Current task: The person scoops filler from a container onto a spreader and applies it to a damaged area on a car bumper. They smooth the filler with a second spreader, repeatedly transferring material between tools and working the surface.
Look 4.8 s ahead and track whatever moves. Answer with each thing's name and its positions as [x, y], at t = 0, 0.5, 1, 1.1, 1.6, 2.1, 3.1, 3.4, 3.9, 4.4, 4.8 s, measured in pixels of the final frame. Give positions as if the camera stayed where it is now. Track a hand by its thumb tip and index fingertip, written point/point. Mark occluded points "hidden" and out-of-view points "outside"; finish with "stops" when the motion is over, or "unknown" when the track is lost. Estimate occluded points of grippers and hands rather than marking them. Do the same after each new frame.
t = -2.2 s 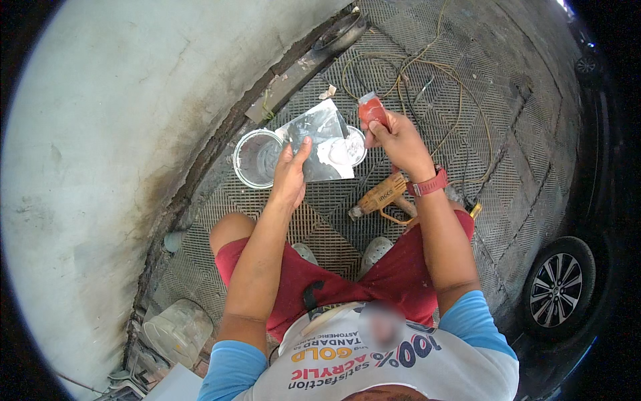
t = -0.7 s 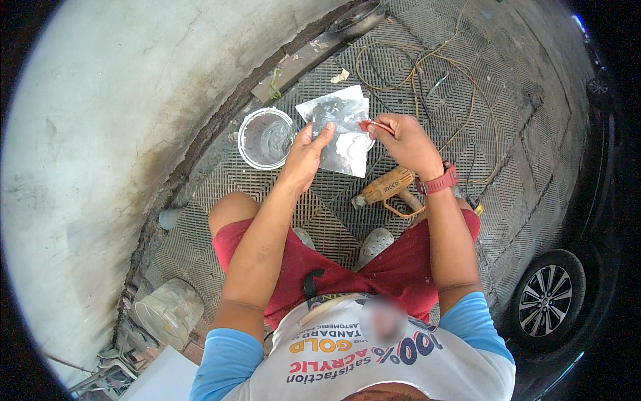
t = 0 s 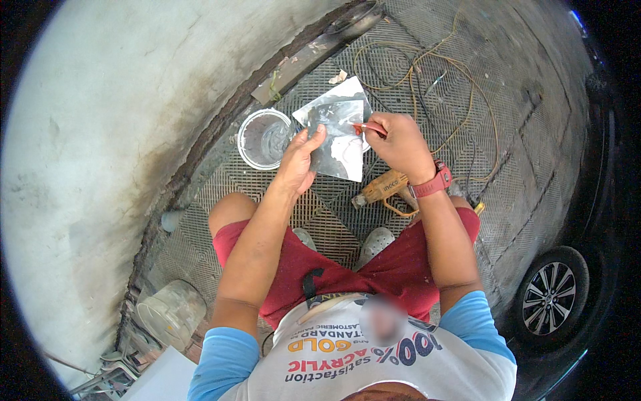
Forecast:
red hardener tube: [373, 128] [384, 121] [385, 114] [380, 115] [370, 121] [365, 122] hidden hidden [361, 175] stops
metal filler spreader: [335, 143] [336, 142] [339, 143] [339, 143] [339, 144] [336, 146] [362, 190] [581, 241] hidden hidden hidden
metal filler spreader: [334, 93] [330, 97] [331, 95] [332, 95] [329, 98] [331, 98] [407, 124] hidden hidden hidden hidden
left hand: [321, 124]/[330, 123] [315, 119]/[318, 119] [322, 122]/[331, 122] [324, 124]/[332, 122] [329, 125]/[334, 124] [323, 122]/[329, 122] [344, 163]/[360, 154] unknown
right hand: [367, 131]/[373, 132] [389, 107]/[378, 122] [382, 110]/[381, 125] [377, 112]/[379, 124] [367, 121]/[375, 125] [369, 118]/[372, 119] [408, 121]/[404, 115] unknown

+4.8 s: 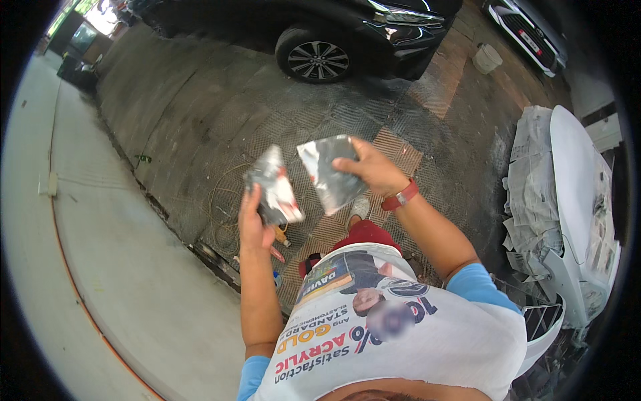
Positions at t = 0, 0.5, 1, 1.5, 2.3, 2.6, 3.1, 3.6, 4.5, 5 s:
metal filler spreader: [273, 188] [352, 111] [352, 84] [359, 88] [352, 82] [373, 95] [370, 84] [382, 90] [359, 80] [372, 89]
metal filler spreader: [332, 172] [385, 85] [378, 95] [402, 87] [394, 95] [403, 84] [417, 100] [417, 70] [407, 75] [415, 71]
left hand: [254, 185]/[259, 174] [339, 101]/[331, 95] [347, 84]/[344, 80] [352, 81]/[347, 77] [347, 80]/[345, 77] [364, 85]/[364, 82] [360, 73]/[358, 72] [375, 76]/[370, 76] [354, 78]/[346, 72] [362, 79]/[359, 76]
right hand: [330, 170]/[324, 156] [385, 110]/[366, 92] [391, 117]/[375, 93] [409, 105]/[393, 85] [408, 116]/[390, 96] [405, 104]/[398, 79] [420, 91]/[413, 87] [419, 86]/[403, 67] [414, 94]/[391, 78] [422, 89]/[405, 69]

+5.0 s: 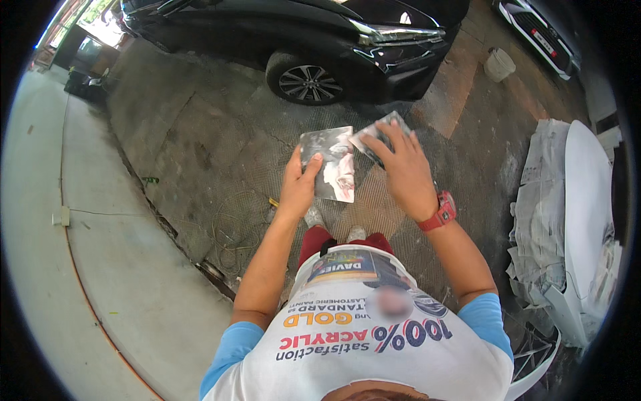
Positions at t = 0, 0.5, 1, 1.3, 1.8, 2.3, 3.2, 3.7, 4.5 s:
metal filler spreader: [330, 163] [313, 150] [320, 149] [327, 160] [339, 185] [290, 180] [242, 214] [273, 219] [320, 213]
metal filler spreader: [382, 138] [347, 183] [368, 170] [393, 175] [384, 151] [313, 221] [273, 241] [296, 225] [390, 213]
left hand: [316, 154]/[317, 145] [303, 149]/[303, 141] [308, 145]/[309, 136] [314, 154]/[318, 144] [325, 173]/[327, 162] [279, 181]/[282, 171] [228, 219]/[230, 207] [257, 215]/[264, 201] [301, 208]/[310, 187]
right hand: [391, 161]/[368, 139] [363, 208]/[340, 192] [374, 174]/[368, 151] [396, 170]/[389, 153] [388, 172]/[363, 151] [334, 236]/[300, 225] [287, 260]/[261, 252] [300, 236]/[283, 208] [389, 223]/[386, 198]

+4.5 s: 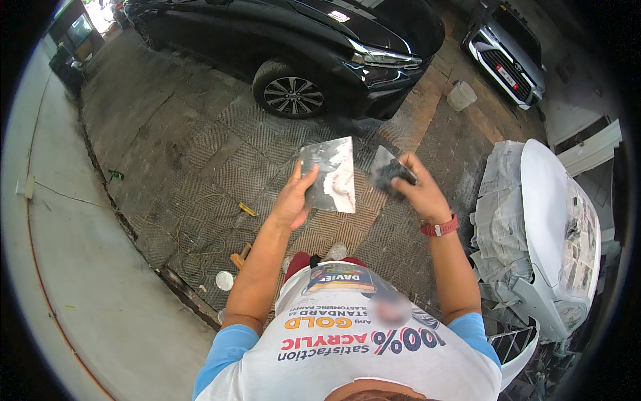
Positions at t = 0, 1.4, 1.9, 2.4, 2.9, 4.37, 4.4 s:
metal filler spreader: [330, 174] [331, 178] [310, 172] [338, 181] [344, 190] [326, 165] [324, 160]
metal filler spreader: [391, 173] [381, 195] [372, 200] [368, 185] [399, 182] [361, 210] [364, 212]
left hand: [316, 165]/[319, 153] [320, 173]/[321, 162] [291, 171]/[290, 162] [326, 174]/[329, 165] [330, 175]/[334, 165] [312, 160]/[305, 147] [311, 158]/[304, 145]
right hand: [390, 182]/[387, 161] [394, 213]/[372, 191] [378, 221]/[346, 208] [369, 196]/[362, 163] [400, 176]/[397, 161] [368, 203]/[361, 182] [366, 206]/[358, 186]

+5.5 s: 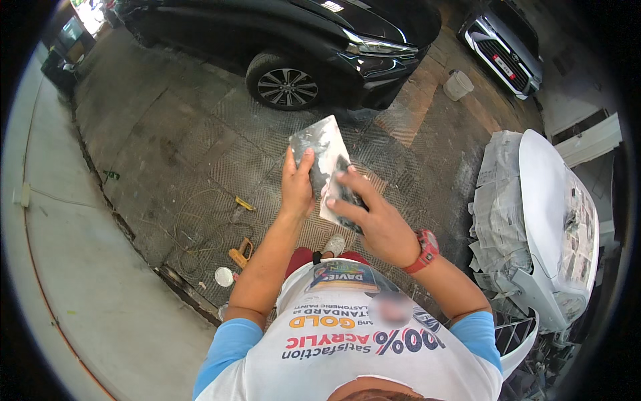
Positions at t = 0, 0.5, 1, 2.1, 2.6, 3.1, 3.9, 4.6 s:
metal filler spreader: [319, 152] [324, 157] [344, 164] [321, 156] [344, 169] [315, 162] [348, 136] [372, 128]
metal filler spreader: [347, 197] [369, 179] [386, 160] [359, 212] [395, 178] [373, 182] [383, 180] [417, 165]
left hand: [309, 149]/[310, 139] [312, 154]/[311, 143] [336, 159]/[334, 149] [304, 154]/[299, 146] [329, 160]/[332, 151] [303, 161]/[298, 152] [336, 133]/[328, 123] [367, 127]/[362, 121]
right hand: [358, 216]/[332, 203] [367, 187]/[363, 156] [379, 185]/[359, 167] [362, 208]/[351, 188] [395, 187]/[394, 169] [377, 203]/[354, 191] [389, 178]/[376, 160] [418, 188]/[411, 170]

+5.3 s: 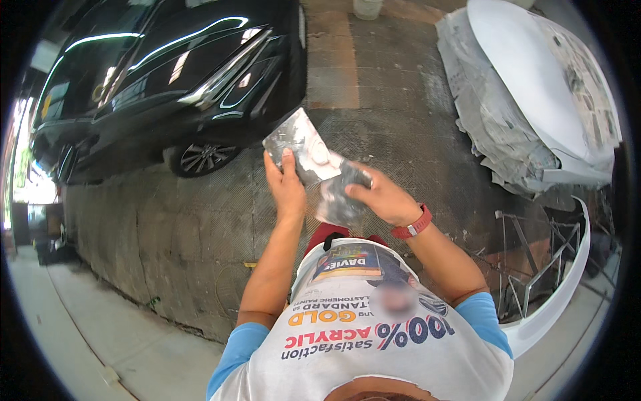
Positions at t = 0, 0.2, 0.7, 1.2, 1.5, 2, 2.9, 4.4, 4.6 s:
metal filler spreader: [301, 147] [312, 125] [291, 114] [312, 94] [343, 111] [356, 114] [422, 97] [386, 79] [414, 73]
metal filler spreader: [343, 192] [377, 150] [426, 265] [456, 202] [477, 172] [480, 179] [444, 80] [435, 76] [429, 56]
left hand: [286, 152]/[279, 139] [295, 120]/[296, 110] [279, 108]/[280, 107] [300, 87]/[298, 88] [335, 108]/[330, 108] [350, 108]/[347, 111] [417, 84]/[401, 77] [387, 78]/[361, 81] [412, 68]/[394, 67]
right hand: [347, 190]/[336, 168] [387, 166]/[379, 147] [425, 266]/[428, 259] [457, 198]/[458, 190] [480, 168]/[480, 160] [482, 177]/[481, 173] [446, 73]/[427, 65] [442, 76]/[424, 67] [444, 69]/[425, 63]

